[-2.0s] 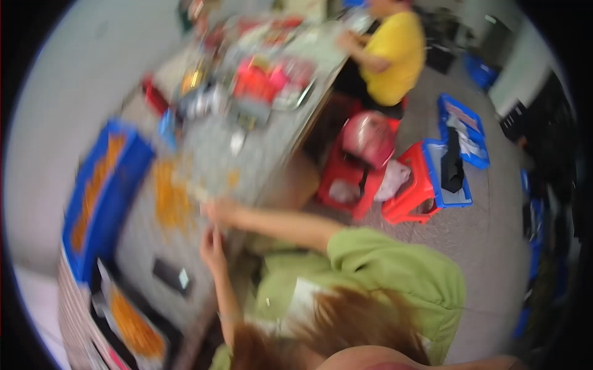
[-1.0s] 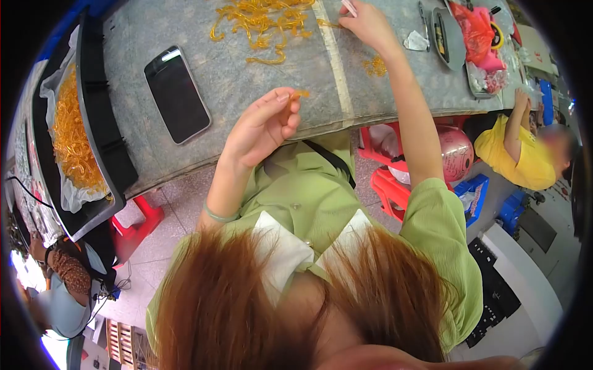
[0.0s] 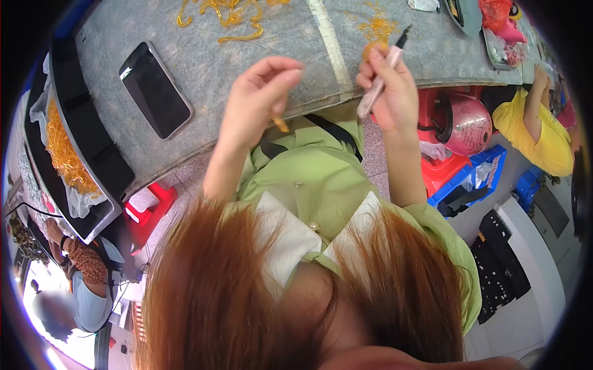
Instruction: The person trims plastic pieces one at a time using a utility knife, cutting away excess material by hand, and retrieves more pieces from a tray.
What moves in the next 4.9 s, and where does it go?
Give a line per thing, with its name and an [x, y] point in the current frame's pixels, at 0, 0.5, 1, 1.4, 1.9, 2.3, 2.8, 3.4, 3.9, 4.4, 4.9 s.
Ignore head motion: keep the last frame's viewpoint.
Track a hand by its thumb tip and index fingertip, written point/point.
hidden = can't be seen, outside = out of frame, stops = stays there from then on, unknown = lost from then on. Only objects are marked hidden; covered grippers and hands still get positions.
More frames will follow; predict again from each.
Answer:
utility knife: [383, 76] [364, 86] [389, 105] [369, 103] [362, 99] [359, 95] [357, 98] [356, 37] outside [363, 37] [390, 86]
bunch of amber plastic pieces: [277, 120] [308, 117] [306, 101] [319, 101] [322, 100] [303, 93] [276, 84] [239, 75] [246, 93] [239, 88] [311, 79]
curved amber plastic piece: [373, 48] [338, 57] [344, 76] [355, 73] [358, 73] [359, 76] [360, 76] hidden hidden hidden hidden
curved amber plastic piece: hidden hidden hidden hidden hidden hidden hidden hidden hidden [336, 12] [349, 77]
left hand: [293, 74]/[297, 66] [325, 71]/[322, 69] [325, 81]/[321, 74] [335, 80]/[328, 73] [337, 81]/[330, 74] [336, 82]/[332, 74] [336, 82]/[333, 76] [244, 74]/[254, 72] [266, 71]/[275, 59] [264, 63]/[279, 59] [337, 88]/[332, 84]
right hand: [377, 55]/[374, 50] [343, 79]/[335, 68] [382, 104]/[381, 82] [370, 112]/[370, 89] [366, 109]/[362, 86] [365, 112]/[358, 88] [364, 115]/[357, 91] outside outside [357, 37]/[356, 22] [373, 82]/[373, 64]

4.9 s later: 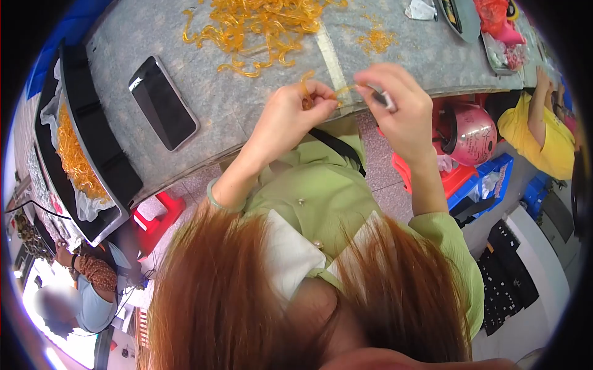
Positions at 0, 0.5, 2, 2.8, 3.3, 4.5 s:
utility knife: [382, 98] [372, 118] [353, 107] [294, 62] [358, 97] [433, 66]
bunch of amber plastic pieces: [307, 94] [297, 88] [327, 82] [239, 105] [277, 95] [395, 71]
curved amber plastic piece: [342, 91] [333, 72] [357, 85] hidden hidden hidden
curved amber plastic piece: hidden hidden hidden hidden [331, 79] [424, 86]
left hand: [331, 102]/[327, 98] [320, 92]/[315, 88] [334, 96]/[328, 91] [230, 89]/[244, 84] [303, 81]/[308, 73] [422, 83]/[417, 87]
right hand: [365, 95]/[364, 76] [357, 99]/[350, 85] [359, 127]/[350, 98] [288, 67]/[294, 56] [352, 64]/[340, 70] [438, 53]/[432, 46]

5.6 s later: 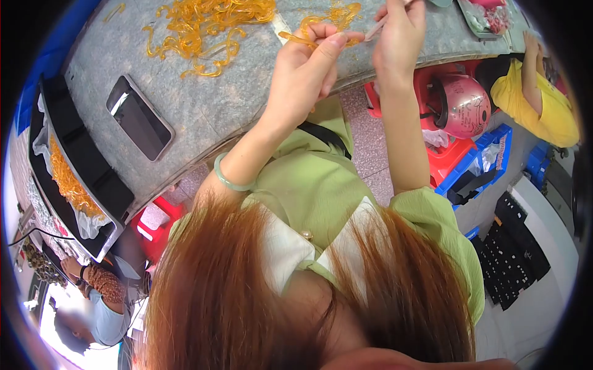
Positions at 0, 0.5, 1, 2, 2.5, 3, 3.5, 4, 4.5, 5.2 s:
utility knife: [385, 20] [350, 67] [336, 98] [325, 94] [328, 94] [349, 63] [273, 5] outside [292, 4] [332, 77]
bunch of amber plastic pieces: [300, 43] [277, 63] [288, 78] [298, 85] [296, 86] [244, 76] [208, 94] [204, 95] [225, 79] [270, 80]
curved amber plastic piece: hidden [318, 49] [319, 69] [322, 72] [320, 74] hidden hidden hidden hidden hidden
curved amber plastic piece: hidden hidden hidden hidden hidden hidden hidden outside [263, 35] [298, 64]
left hand: [337, 32]/[340, 37] [307, 66]/[304, 64] [296, 82]/[289, 78] [300, 84]/[293, 77] [296, 89]/[292, 78] [250, 75]/[257, 72] [212, 87]/[220, 80] [204, 84]/[218, 78] [251, 73]/[248, 69] [293, 84]/[293, 85]
right hand: outside [328, 64]/[319, 59] [339, 107]/[334, 86] [334, 109]/[317, 86] [335, 114]/[321, 87] [336, 71]/[342, 53] [258, 17]/[271, 10] outside [270, 15]/[284, 27] [312, 77]/[304, 75]

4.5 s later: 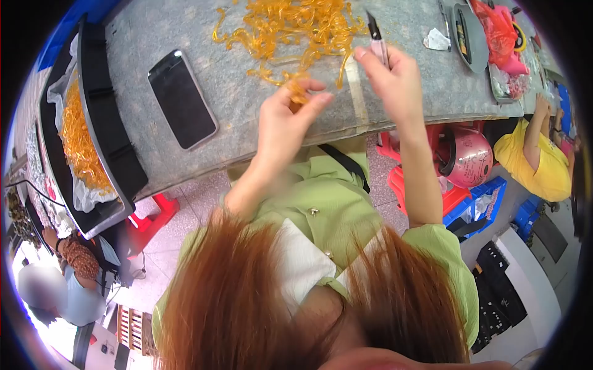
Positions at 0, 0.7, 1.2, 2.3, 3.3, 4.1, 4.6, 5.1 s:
utility knife: [379, 48] [388, 121] [398, 131] [378, 134] [374, 130] [374, 131] [371, 133] [399, 113]
bunch of amber plastic pieces: [296, 92] [337, 107] [347, 111] [348, 104] [349, 104] [350, 104] [351, 109] [307, 98]
curved amber plastic piece: [345, 65] [364, 101] [371, 110] [374, 110] [374, 109] [375, 110] [375, 113] hidden
left hand: [325, 95]/[319, 90] [357, 117]/[354, 117] [361, 125]/[354, 123] [352, 114]/[339, 113] [354, 115]/[338, 114] [353, 116]/[338, 114] [355, 117]/[343, 116] [312, 86]/[316, 92]
right hand: [358, 51]/[363, 65] [374, 116]/[365, 111] [383, 126]/[378, 122] [381, 146]/[379, 126] [378, 144]/[375, 123] [377, 147]/[375, 125] [372, 153]/[373, 125] [389, 117]/[397, 100]

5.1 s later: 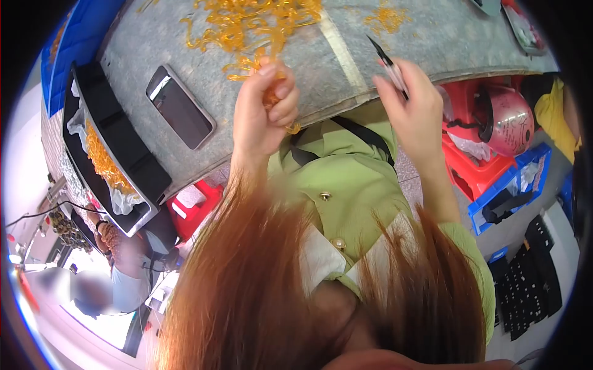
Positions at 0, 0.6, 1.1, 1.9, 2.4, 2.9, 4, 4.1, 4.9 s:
utility knife: [393, 73] outside [388, 14] [405, 105] [381, 102] [378, 101] [406, 57] [403, 20] [391, 58]
bunch of amber plastic pieces: [269, 83] [246, 88] [259, 89] [328, 74] [341, 70] [340, 71] [274, 68] [265, 71] [288, 66]
curved amber plastic piece: hidden outside [338, 1] [360, 68] [368, 69] [369, 67] hidden hidden hidden
curved amber plastic piece: hidden hidden hidden hidden hidden hidden [371, 9] [368, 8] [349, 69]
left hand: [270, 69]/[278, 74] [255, 84]/[267, 70] [268, 65]/[282, 58] [341, 84]/[332, 80] [344, 85]/[331, 85] [346, 84]/[338, 80] [301, 70]/[304, 66] [281, 72]/[286, 69] [329, 77]/[330, 76]
right hand: [381, 80]/[386, 58] outside [363, 11]/outside [404, 113]/[404, 92] [387, 115]/[379, 94] [387, 118]/[376, 94] [392, 59]/[398, 41] [384, 29]/[392, 16] [367, 68]/[365, 64]

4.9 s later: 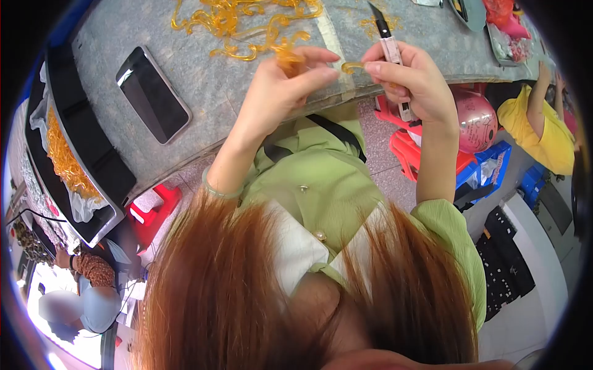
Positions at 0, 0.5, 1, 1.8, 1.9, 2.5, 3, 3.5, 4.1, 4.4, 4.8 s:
utility knife: [393, 61] [398, 114] [364, 98] [357, 95] [358, 97] [357, 34] [360, 13] [378, 69] [380, 102] [367, 93] [361, 93]
bunch of amber plastic pieces: [289, 55] [322, 63] [327, 65] [330, 69] [329, 69] [258, 66] [240, 82] [286, 57] [320, 56] [316, 51] [317, 52]
curved amber plastic piece: [353, 66] [361, 69] [360, 74] [362, 76] [362, 76] hidden hidden hidden hidden hidden hidden
curved amber plastic piece: hidden hidden hidden hidden hidden hidden [307, 14] [342, 60] [355, 67] [353, 60] [353, 59]
left hand: [331, 72]/[329, 70] [335, 78]/[326, 73] [332, 80]/[323, 73] [336, 80]/[327, 75] [334, 81]/[326, 76] [261, 64]/[265, 59] [247, 67]/[262, 57] [320, 68]/[318, 70] [333, 71]/[318, 65] [332, 67]/[313, 64] [332, 68]/[313, 65]
right hand: [371, 67]/[366, 63] [398, 112]/[394, 96] [370, 109]/[365, 88] [363, 117]/[357, 85] [361, 121]/[357, 90] [344, 43]/[353, 25] [334, 7]/outside [367, 74]/[367, 53] [380, 110]/[379, 90] [368, 102]/[366, 83] [364, 103]/[361, 84]

